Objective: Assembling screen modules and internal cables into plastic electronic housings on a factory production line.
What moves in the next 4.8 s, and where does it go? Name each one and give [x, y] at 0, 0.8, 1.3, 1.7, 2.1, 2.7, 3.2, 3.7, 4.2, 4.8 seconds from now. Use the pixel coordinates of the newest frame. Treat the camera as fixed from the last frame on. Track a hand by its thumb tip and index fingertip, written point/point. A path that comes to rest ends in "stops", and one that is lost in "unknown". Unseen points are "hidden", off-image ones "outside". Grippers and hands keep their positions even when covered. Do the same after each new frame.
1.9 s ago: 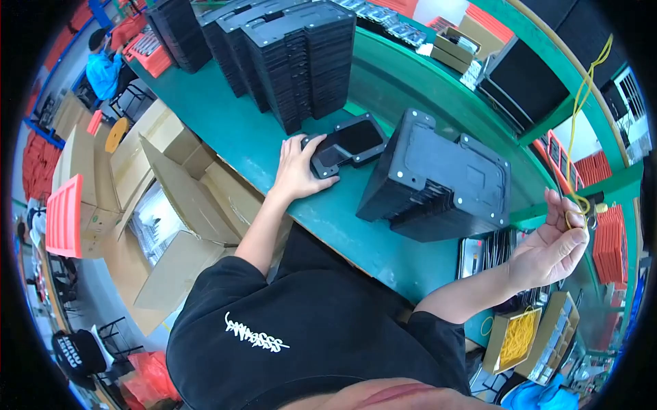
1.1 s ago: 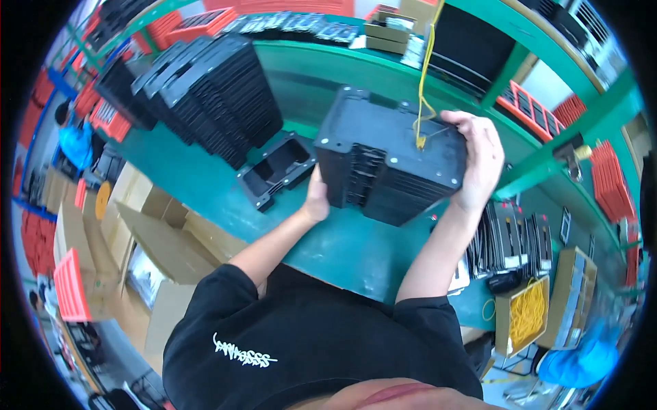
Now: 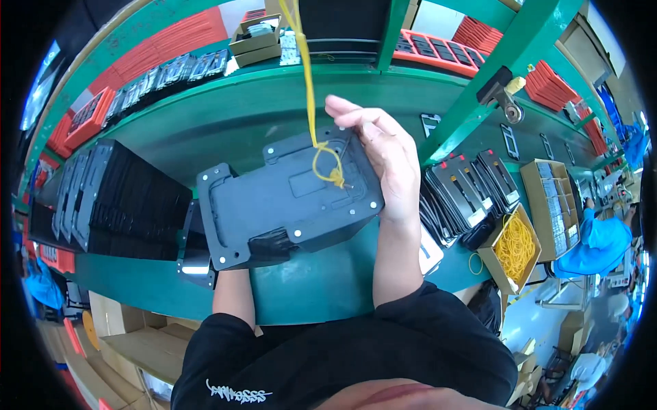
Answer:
stack of black plastic trays: [293, 210] [312, 202] hidden hidden hidden [310, 200] [302, 204] [294, 205] [301, 199] [316, 191]
black plastic tray: [289, 197] [308, 186] hidden hidden hidden [306, 184] [300, 187] [291, 189] [299, 176] [313, 165]
thin metal pick on yellow band: [344, 176] [362, 124] [340, 136] [340, 138] [361, 124] [253, 160] stops
silver phone mid-frame: [431, 124] [431, 124] [431, 124] [431, 124] [431, 124] [431, 124] [431, 124] [431, 124] [388, 126] [386, 106]
left hand: [222, 203]/[237, 190] [246, 186]/[262, 174] unknown
right hand: [372, 122]/[339, 121] [386, 114]/[382, 101] [395, 113]/[391, 99] [414, 117]/[409, 97] [418, 108]/[437, 89] [384, 119]/[364, 113] [377, 115]/[351, 113] [358, 125]/[331, 120] [385, 122]/[388, 121] [361, 124]/[365, 124]

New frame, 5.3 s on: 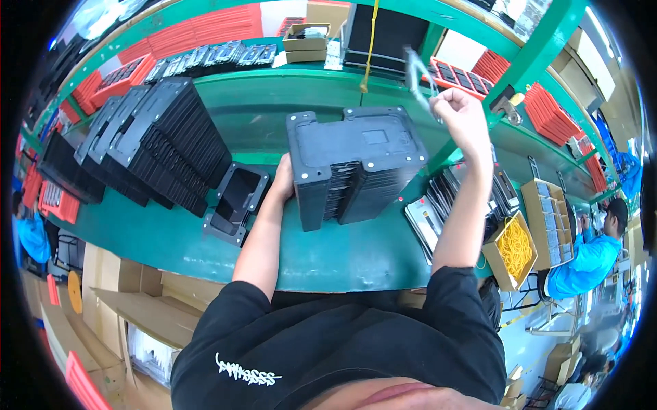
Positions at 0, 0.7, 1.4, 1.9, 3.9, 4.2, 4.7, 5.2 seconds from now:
silver phone mid-frame: [421, 82] [349, 139] [344, 135] [344, 135] [344, 135] [344, 135] hidden hidden
phone screen module: [423, 223] [423, 223] [427, 225] [377, 251] [384, 124] [387, 128] [374, 132] [363, 143]
left hand: [297, 148]/[311, 153] [288, 154]/[297, 154] [285, 254]/[297, 256] [394, 289]/[397, 244] [358, 144]/[349, 83] [362, 149]/[365, 84] [346, 156]/[348, 82] [299, 160]/[302, 110]
right hand: [432, 103]/[432, 109] [364, 134]/[393, 141] [420, 245]/[420, 230] [392, 271]/[394, 253] [449, 115]/[429, 107] [415, 123]/[400, 105] [396, 131]/[391, 101] [398, 134]/[389, 105]

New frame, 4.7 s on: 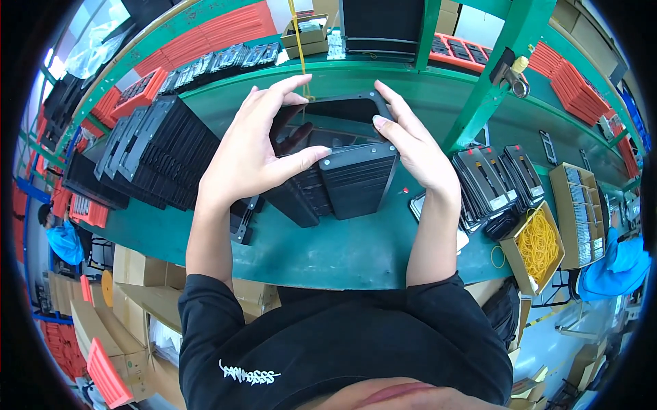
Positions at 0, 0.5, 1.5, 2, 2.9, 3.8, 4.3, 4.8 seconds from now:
stack of black plastic trays: [337, 176] [337, 176] [337, 176] [337, 176] [337, 176] [326, 165] [331, 168] [320, 185]
black plastic tray: [337, 138] [337, 138] [298, 144] [295, 145] [234, 199] hidden hidden hidden
black plastic tray: hidden hidden hidden hidden [325, 142] [322, 145] [326, 149] [318, 172]
thin metal pick on yellow band: hidden hidden [453, 116] [360, 185] [498, 109] [402, 83] [370, 99] [336, 124]
phone screen module: [331, 125] [324, 138] [305, 140] [302, 143] [236, 196] hidden hidden hidden
left hand: [315, 153]/[306, 76] [269, 161]/[267, 111] [264, 168]/[285, 134] [293, 192]/[286, 129] [246, 234]/[221, 212] [269, 142]/[284, 126] [279, 151]/[299, 142] [305, 152]/[326, 147]
right hand: [377, 119]/[375, 87] [379, 122]/[373, 91] [421, 119]/[411, 104] [330, 175]/[308, 174] [467, 112]/[468, 101] [396, 90]/[385, 84] [384, 88]/[360, 97] [365, 114]/[346, 127]

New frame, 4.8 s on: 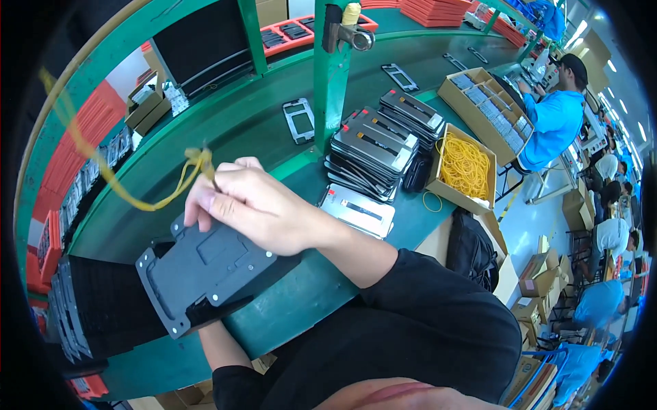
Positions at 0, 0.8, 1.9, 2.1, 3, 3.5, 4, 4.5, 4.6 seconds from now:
stack of black plastic trays: [214, 279] [236, 261] [229, 259] [228, 260] [255, 231] [265, 220] [265, 220] [263, 226] [263, 228]
black plastic tray: [203, 269] [228, 250] [221, 246] [218, 246] [233, 216] [239, 205] [243, 192] [240, 200] [240, 202]
thin metal pick on yellow band: [210, 176] [270, 143] [221, 160] stops
silver phone mid-frame: [299, 120] [299, 120] [299, 120] [299, 120] [266, 127] [233, 187] [201, 244] [206, 242] [204, 247]
left hand: [194, 232]/[210, 213] [179, 255]/[192, 237] [187, 243]/[198, 223] [193, 243]/[204, 227] unknown
right hand: [200, 191]/[198, 208] [225, 151]/[215, 145] [220, 183]/[215, 188] [220, 180]/[216, 187] [275, 118]/[277, 114] [219, 167]/[234, 161] [203, 272]/[200, 242] [197, 259]/[201, 224] [193, 255]/[194, 220]

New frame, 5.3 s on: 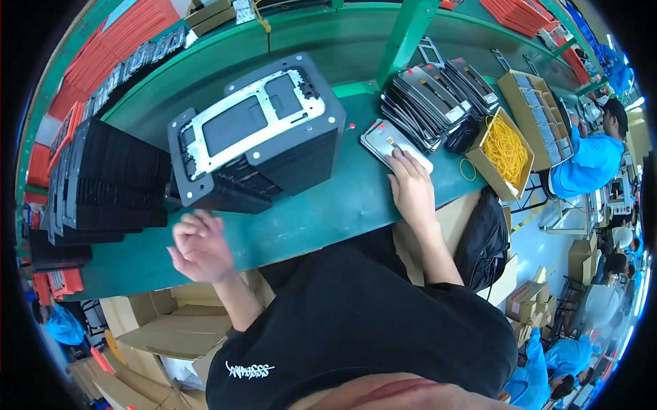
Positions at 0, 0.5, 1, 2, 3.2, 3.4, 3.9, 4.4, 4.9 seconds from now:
phone screen module: [395, 147] [346, 215] [336, 220] [203, 189] [142, 76] [185, 74] [251, 102] [253, 113] [252, 119]
left hand: [161, 253]/[190, 233] [366, 246]/[349, 186] [346, 239]/[334, 200] [143, 270]/[199, 183] [77, 94]/[142, 22] [152, 128]/[139, 59] [245, 140]/[216, 66] [249, 153]/[213, 68] [247, 159]/[212, 75]
right hand: [397, 170]/[392, 157] [363, 240]/[359, 220] [347, 211]/[344, 205] [283, 253]/[210, 203] [377, 56]/[351, 35] [370, 51]/[353, 36] [337, 40]/[319, 24] [303, 95]/[292, 43] [297, 99]/[291, 40]

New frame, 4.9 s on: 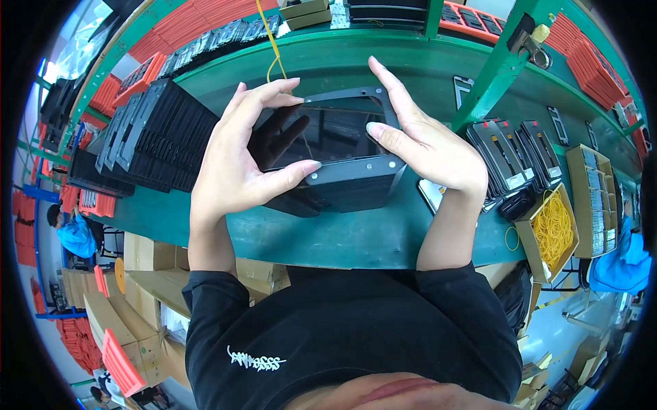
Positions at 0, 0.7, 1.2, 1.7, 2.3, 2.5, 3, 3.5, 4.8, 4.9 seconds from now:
black plastic tray: [334, 141] [334, 141] [334, 141] [334, 141] [312, 145] [311, 145] [304, 149] [265, 114] [247, 149] [248, 149]
thin metal pick on yellow band: [333, 73] [333, 73] [333, 73] [312, 93] [347, 70] [373, 55] [253, 235] [312, 160] [396, 75] [396, 73]
phone screen module: [323, 136] [317, 139] [318, 139] [316, 143] [315, 140] [313, 140] [303, 145] [269, 109] [248, 146] [249, 145]
left hand: [308, 170]/[295, 82] [251, 175]/[253, 122] [252, 155]/[263, 118] [250, 174]/[265, 139] [251, 174]/[274, 150] [253, 173]/[273, 150] [284, 213]/[275, 147] [217, 129]/[228, 116] [250, 185]/[228, 160] [253, 181]/[228, 157]
right hand: [371, 129]/[378, 66] [377, 144]/[383, 100] [375, 110]/[359, 83] [356, 67]/[327, 68] [357, 66]/[348, 58] [403, 53]/[388, 46] [335, 207]/[308, 209] [409, 130]/[408, 109] [430, 70]/[429, 63] [428, 70]/[426, 63]

